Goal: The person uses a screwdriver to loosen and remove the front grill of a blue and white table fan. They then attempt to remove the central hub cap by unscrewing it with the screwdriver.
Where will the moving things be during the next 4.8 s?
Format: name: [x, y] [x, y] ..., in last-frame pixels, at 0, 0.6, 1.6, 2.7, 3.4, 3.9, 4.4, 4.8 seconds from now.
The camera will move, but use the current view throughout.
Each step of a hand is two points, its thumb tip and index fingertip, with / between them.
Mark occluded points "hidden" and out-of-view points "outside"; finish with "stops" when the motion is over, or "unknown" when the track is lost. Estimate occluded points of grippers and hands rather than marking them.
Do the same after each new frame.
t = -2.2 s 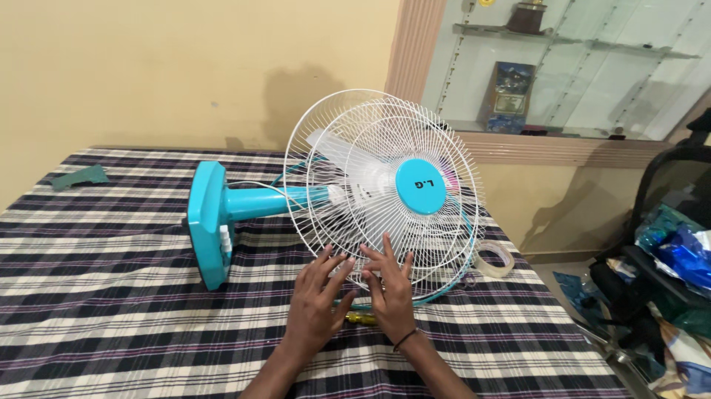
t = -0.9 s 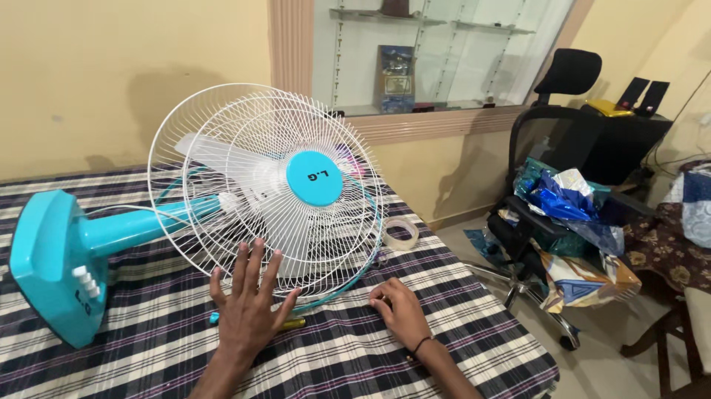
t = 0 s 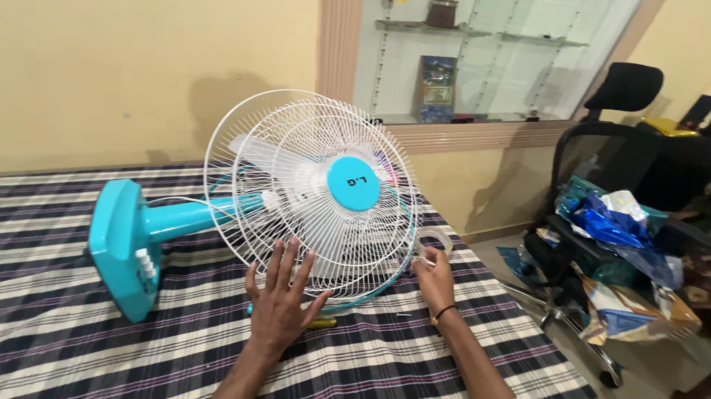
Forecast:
white front grill with blue hub cap: [340, 186] [340, 190] [317, 192] [289, 186] [303, 195] [308, 199] [309, 202] [304, 197]
left hand: [328, 295]/[311, 254] [288, 269]/[237, 239] [218, 271]/[186, 262] [151, 250]/[120, 258] [153, 267]/[115, 271] [148, 285]/[87, 281] [363, 364]/[355, 357] [383, 387]/[397, 363]
right hand: [415, 261]/[425, 248] [392, 249]/[403, 251] [370, 254]/[389, 255] [347, 239]/[368, 243] [361, 256]/[377, 266] [368, 259]/[383, 270] [371, 259]/[386, 267] [376, 235]/[392, 245]

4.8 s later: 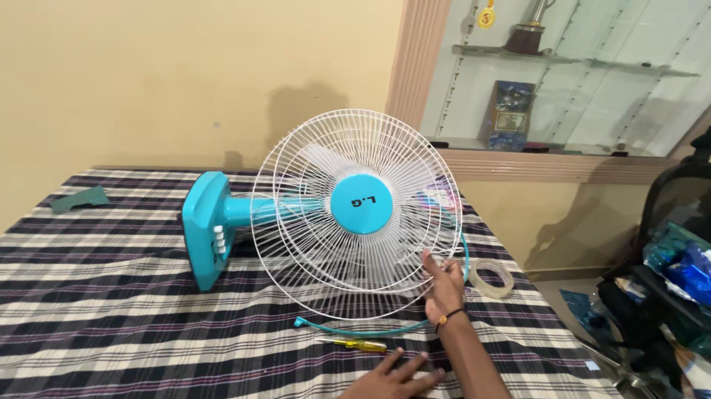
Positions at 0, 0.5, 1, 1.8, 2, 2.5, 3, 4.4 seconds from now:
blue and white table fan: [322, 205] [316, 199] [317, 197] [318, 197] [318, 197] [320, 191] [319, 192] [320, 202]
white front grill with blue hub cap: [360, 206] [358, 192] [370, 179] [370, 177] [370, 171] [369, 172] [366, 178] [355, 211]
left hand: outside/[436, 387] [365, 320]/[364, 321] [219, 256]/[175, 250] [222, 231]/[199, 224] [220, 231]/[195, 223] [223, 220]/[195, 207] [224, 230]/[195, 217] [230, 248]/[242, 239]
right hand: [427, 252]/[442, 264] [434, 226]/[440, 246] [438, 227]/[432, 234] [434, 228]/[428, 228] [435, 228]/[429, 226] [433, 225]/[426, 223] [429, 230]/[424, 228] [432, 262]/[425, 260]

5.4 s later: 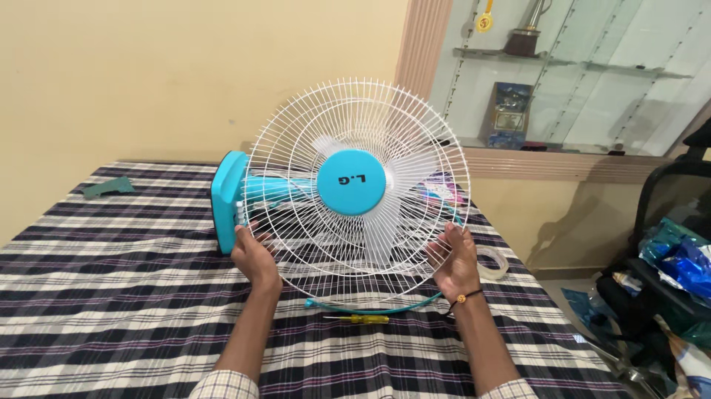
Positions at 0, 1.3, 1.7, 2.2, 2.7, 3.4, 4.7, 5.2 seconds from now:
white front grill with blue hub cap: [352, 185] [361, 187] [356, 202] [360, 204] [338, 210] [311, 208] [330, 238] [333, 244]
yellow screwdriver: [364, 318] [364, 318] [364, 318] [364, 318] [364, 318] [367, 317] [458, 265] [398, 251]
left hand: [238, 227]/[259, 224] [252, 195]/[308, 179] [237, 217]/[298, 202] [250, 216]/[272, 207] [234, 219]/[243, 213] [198, 241]/[209, 229] [220, 240]/[229, 232] [225, 245]/[222, 241]
right hand: [450, 225]/[453, 232] [378, 275]/[392, 283] [367, 291]/[374, 295] [370, 305]/[365, 305] [366, 321]/[384, 309] [382, 320]/[378, 312] [480, 278]/[476, 267] [422, 247]/[411, 248]

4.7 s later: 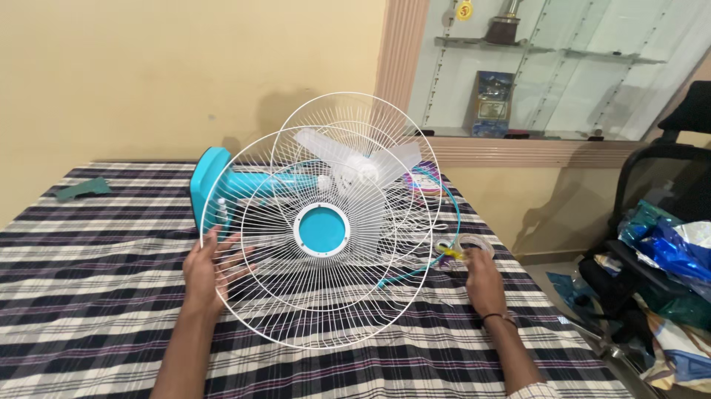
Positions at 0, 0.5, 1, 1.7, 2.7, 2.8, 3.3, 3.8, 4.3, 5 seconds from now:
yellow screwdriver: [450, 253] [389, 241] [361, 246] [376, 228] [374, 224] [373, 226] [366, 232] stops
left hand: [209, 236]/[218, 228] [214, 241]/[211, 237] [276, 243]/[260, 204] [341, 286]/[302, 215] [342, 287]/[302, 214] [342, 287]/[302, 214] [317, 239]/[292, 204] [281, 234]/[275, 202] [281, 235]/[277, 206] [286, 232]/[284, 210]
right hand: [471, 264]/[467, 255] [413, 236]/[403, 238] [380, 240]/[373, 242] [394, 222]/[396, 226] [385, 222]/[390, 210] [382, 223]/[384, 212] [375, 231]/[375, 224] stops

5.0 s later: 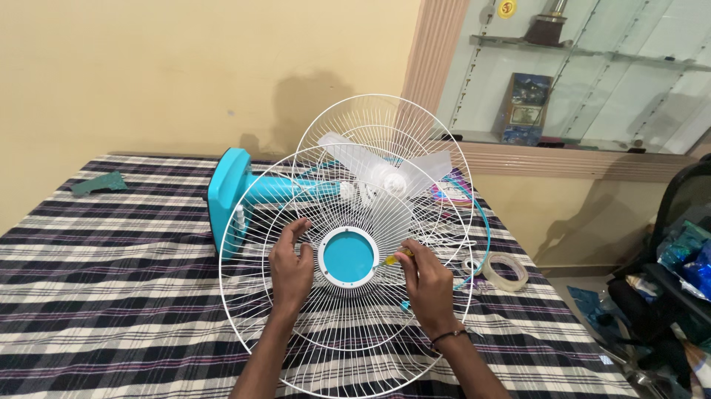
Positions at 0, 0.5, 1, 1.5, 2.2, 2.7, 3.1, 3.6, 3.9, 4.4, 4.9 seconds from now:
yellow screwdriver: [393, 259] [388, 261] [383, 262] [386, 265] [382, 262] [378, 260] [389, 257] [387, 258] [386, 261] [414, 242] [402, 255]
left hand: [305, 246]/[304, 221] [290, 235]/[287, 214] stops
right hand: [398, 255]/[401, 243] [390, 256]/[394, 243] [388, 263]/[383, 252] [395, 265]/[385, 258] [381, 262]/[387, 253] [379, 261]/[380, 256] [379, 255]/[394, 251] [385, 250]/[393, 248] [398, 266]/[390, 264] [422, 232]/[422, 233] [405, 245]/[410, 248]

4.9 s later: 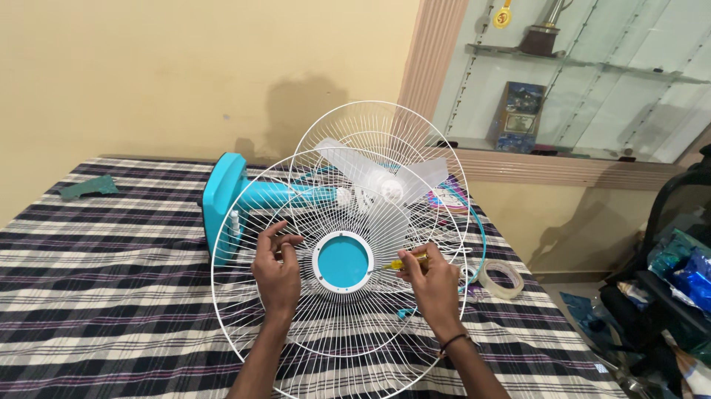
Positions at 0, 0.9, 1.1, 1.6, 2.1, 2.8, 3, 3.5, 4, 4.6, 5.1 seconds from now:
yellow screwdriver: [399, 264] [393, 266] [387, 265] [378, 267] [401, 257] [402, 267] [397, 270] [398, 269] [392, 268] [385, 266] [383, 269]
right hand: [402, 253]/[407, 257] [392, 257]/[403, 261] [385, 253]/[399, 256] [377, 262]/[384, 261] [406, 254]/[404, 250] [404, 257]/[410, 263] [397, 259]/[404, 264] [400, 259]/[408, 265] [391, 258]/[402, 261] [390, 265]/[389, 259] [386, 267]/[385, 267]

